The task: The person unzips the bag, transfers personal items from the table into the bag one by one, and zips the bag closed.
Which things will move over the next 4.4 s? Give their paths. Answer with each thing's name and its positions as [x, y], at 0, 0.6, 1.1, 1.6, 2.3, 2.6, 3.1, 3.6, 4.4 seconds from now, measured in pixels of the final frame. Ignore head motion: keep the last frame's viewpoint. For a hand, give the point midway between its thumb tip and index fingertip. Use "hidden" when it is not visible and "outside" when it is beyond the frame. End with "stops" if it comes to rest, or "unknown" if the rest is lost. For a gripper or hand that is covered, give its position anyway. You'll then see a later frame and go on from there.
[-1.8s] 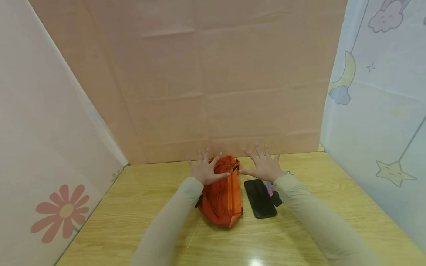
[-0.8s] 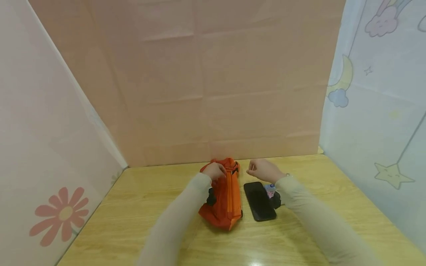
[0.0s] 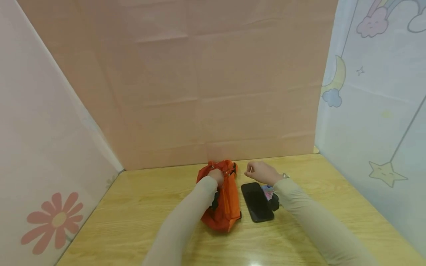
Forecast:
left hand: [225, 188] [222, 178] [222, 179] [222, 170] [225, 167] [225, 168] [224, 168] stops
right hand: [251, 176] [230, 174] [228, 172] [228, 173] [227, 174] [227, 175] [227, 176] [229, 170] [227, 166]

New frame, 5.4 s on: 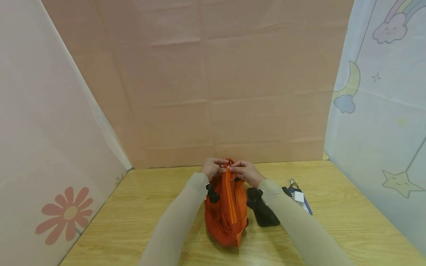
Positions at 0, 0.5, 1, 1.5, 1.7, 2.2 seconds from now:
right hand: [234, 169] [233, 169] [232, 171] [232, 179] [231, 182] [235, 208]

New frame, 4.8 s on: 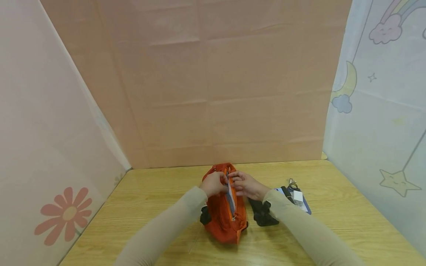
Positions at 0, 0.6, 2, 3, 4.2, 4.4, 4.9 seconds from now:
left hand: [231, 190] [226, 190] [216, 187] [222, 187] stops

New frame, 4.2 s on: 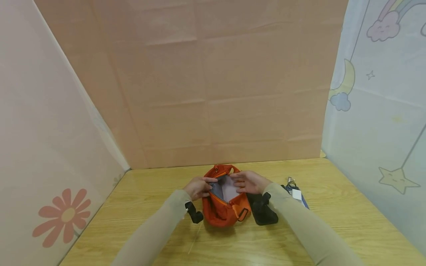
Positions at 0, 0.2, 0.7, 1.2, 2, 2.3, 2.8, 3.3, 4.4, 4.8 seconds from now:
right hand: [237, 177] [236, 178] [236, 178] [240, 170] [309, 165] [308, 179] [303, 192] stops

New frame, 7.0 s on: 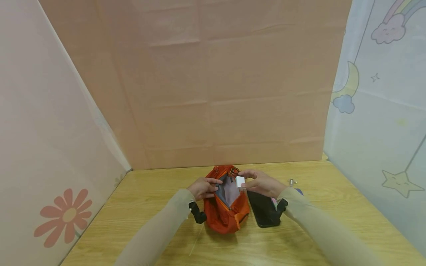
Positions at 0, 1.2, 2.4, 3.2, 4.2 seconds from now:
white charger with black cable: [240, 182] [232, 192] [230, 194] stops
right hand: [243, 183] [234, 193] [232, 196] [235, 193] [295, 176]

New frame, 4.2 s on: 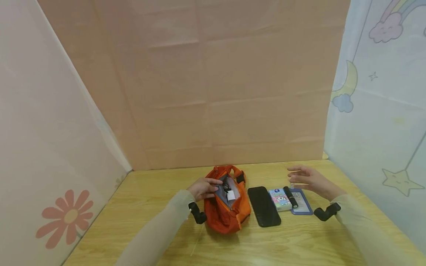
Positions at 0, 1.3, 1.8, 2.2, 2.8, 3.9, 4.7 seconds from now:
small black flashlight: [290, 197] [290, 194] [292, 193] [286, 188] [267, 180] [231, 188] [230, 191]
right hand: [295, 175] [295, 196] [296, 190] [291, 187] [273, 177] [236, 188] [233, 193]

